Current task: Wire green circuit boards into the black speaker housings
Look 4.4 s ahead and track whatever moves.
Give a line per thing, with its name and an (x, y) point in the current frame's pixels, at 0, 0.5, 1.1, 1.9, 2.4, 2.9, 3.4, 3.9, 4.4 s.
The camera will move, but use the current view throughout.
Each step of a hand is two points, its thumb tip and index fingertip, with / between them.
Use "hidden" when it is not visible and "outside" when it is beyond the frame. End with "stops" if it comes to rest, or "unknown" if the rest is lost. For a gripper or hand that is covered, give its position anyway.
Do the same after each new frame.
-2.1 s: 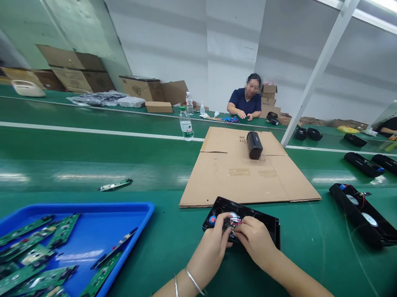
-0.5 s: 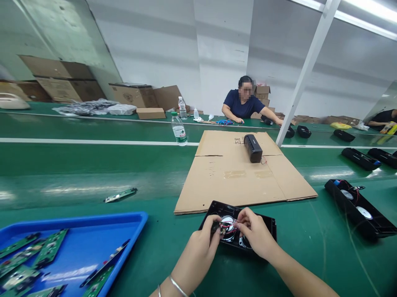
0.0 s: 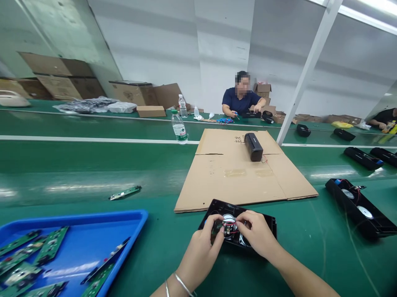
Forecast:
black speaker housing: (239, 227) (239, 228) (239, 228) (239, 226) (240, 225) (239, 226) (239, 228) (246, 229) (353, 223)
green circuit board: (221, 228) (217, 225) (224, 230) (223, 225) (225, 225) (226, 228) (225, 227) (227, 225) (344, 203)
left hand: (223, 227)/(225, 221) (221, 224)/(224, 216) (223, 228)/(226, 207) (228, 227)/(233, 210) (224, 226)/(233, 213) (225, 227)/(238, 220) (226, 225)/(231, 218) (227, 229)/(223, 217) (233, 217)/(233, 218)
right hand: (237, 222)/(233, 228) (236, 220)/(238, 222) (234, 232)/(232, 241) (237, 228)/(239, 242) (235, 226)/(233, 231) (235, 226)/(230, 230) (238, 230)/(231, 221) (254, 261)/(243, 210) (356, 226)/(363, 209)

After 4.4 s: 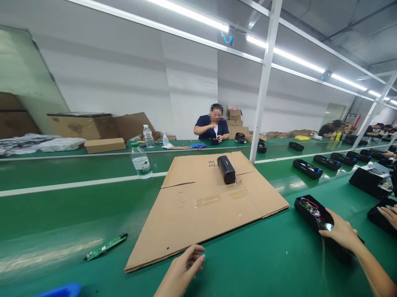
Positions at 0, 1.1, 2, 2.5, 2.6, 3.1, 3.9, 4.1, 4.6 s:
black speaker housing: (321, 224) (316, 216) stops
black speaker housing: (226, 169) (226, 171) (221, 270) stops
green circuit board: (106, 247) (106, 247) (106, 247) (106, 247) (105, 250) (101, 240) (87, 279) (91, 285) (117, 257)
left hand: (203, 255)/(205, 256) (227, 175)/(226, 178) (176, 233)/(179, 231) (129, 234)/(126, 227) (131, 234)/(127, 229) (133, 233)/(130, 231) (163, 259)/(171, 236) (156, 271)/(167, 251) (168, 255)/(175, 239)
right hand: (324, 226)/(326, 208) (249, 215)/(249, 209) (255, 211)/(254, 206) (246, 206)/(243, 201) (220, 226)/(217, 216) (189, 261)/(176, 272) (186, 246)/(184, 245) (191, 240)/(188, 231) (186, 253)/(182, 258)

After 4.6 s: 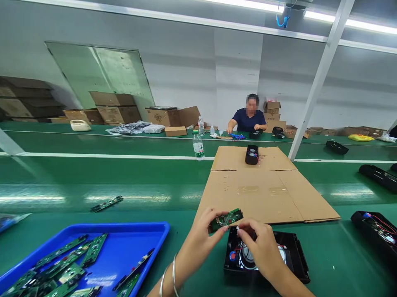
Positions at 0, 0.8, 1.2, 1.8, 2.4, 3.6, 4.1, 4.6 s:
green circuit board: (226, 219) (242, 222) (240, 223) (231, 234) (251, 254) (245, 241) (250, 244) (248, 240)
left hand: (226, 226)/(229, 215) (240, 227)/(248, 222) (240, 229)/(246, 220) (234, 244)/(237, 231) (259, 260)/(257, 251) (249, 242)/(249, 232) (251, 245)/(258, 241) (251, 243)/(252, 238)
right hand: (238, 229)/(234, 232) (245, 230)/(240, 234) (247, 228)/(239, 234) (242, 232)/(235, 235) (286, 243)/(282, 246) (253, 246)/(254, 255) (255, 248)/(250, 241) (263, 235)/(256, 235)

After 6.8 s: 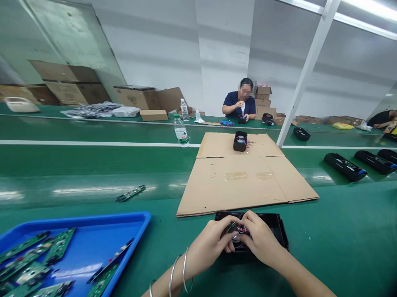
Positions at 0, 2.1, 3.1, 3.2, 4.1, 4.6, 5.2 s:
black speaker housing: (252, 233) hidden (367, 228) stops
black speaker housing: (240, 141) hidden (249, 226) stops
green circuit board: (131, 193) (131, 193) (131, 193) (131, 193) (211, 216) (209, 210) (211, 211)
left hand: (235, 231)/(244, 226) (227, 209)/(222, 197) (202, 188)/(207, 190) (194, 182)/(193, 180) (206, 208)/(211, 198) (217, 211)/(220, 199) (217, 211)/(223, 197)

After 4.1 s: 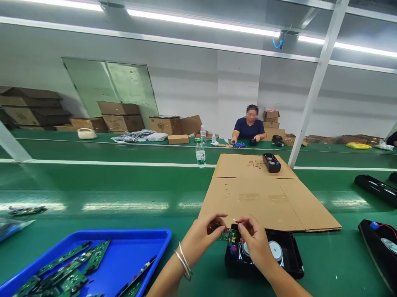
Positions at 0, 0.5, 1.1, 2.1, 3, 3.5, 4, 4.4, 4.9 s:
green circuit board: (232, 233) (231, 228) (232, 229) (241, 262) (248, 237) (248, 239) (248, 237) (241, 231) (247, 237)
left hand: (224, 228)/(229, 218) (236, 230)/(238, 219) (236, 230)/(240, 217) (246, 247)/(243, 246) (249, 239)/(247, 231) (252, 241)/(252, 235) (252, 240)/(252, 234) (245, 235)/(242, 229) (251, 241)/(247, 236)
right hand: (237, 225)/(236, 227) (238, 227)/(233, 230) (234, 232)/(233, 241) (277, 282)/(266, 273) (257, 242)/(253, 244) (256, 244)/(253, 249) (254, 246)/(253, 247) (259, 240)/(255, 238) (257, 241)/(255, 248)

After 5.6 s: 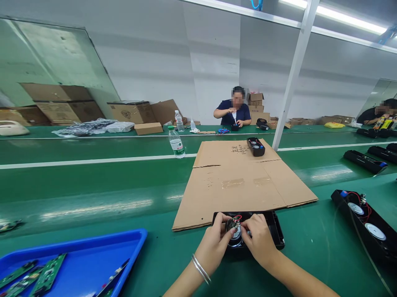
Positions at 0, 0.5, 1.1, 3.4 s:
left hand: (235, 228)/(233, 224) (235, 223)/(233, 221) (232, 225)/(238, 222) (218, 213)/(223, 219)
right hand: (242, 225)/(241, 232) (241, 227)/(240, 235) (242, 228)/(238, 227) (240, 169)/(241, 167)

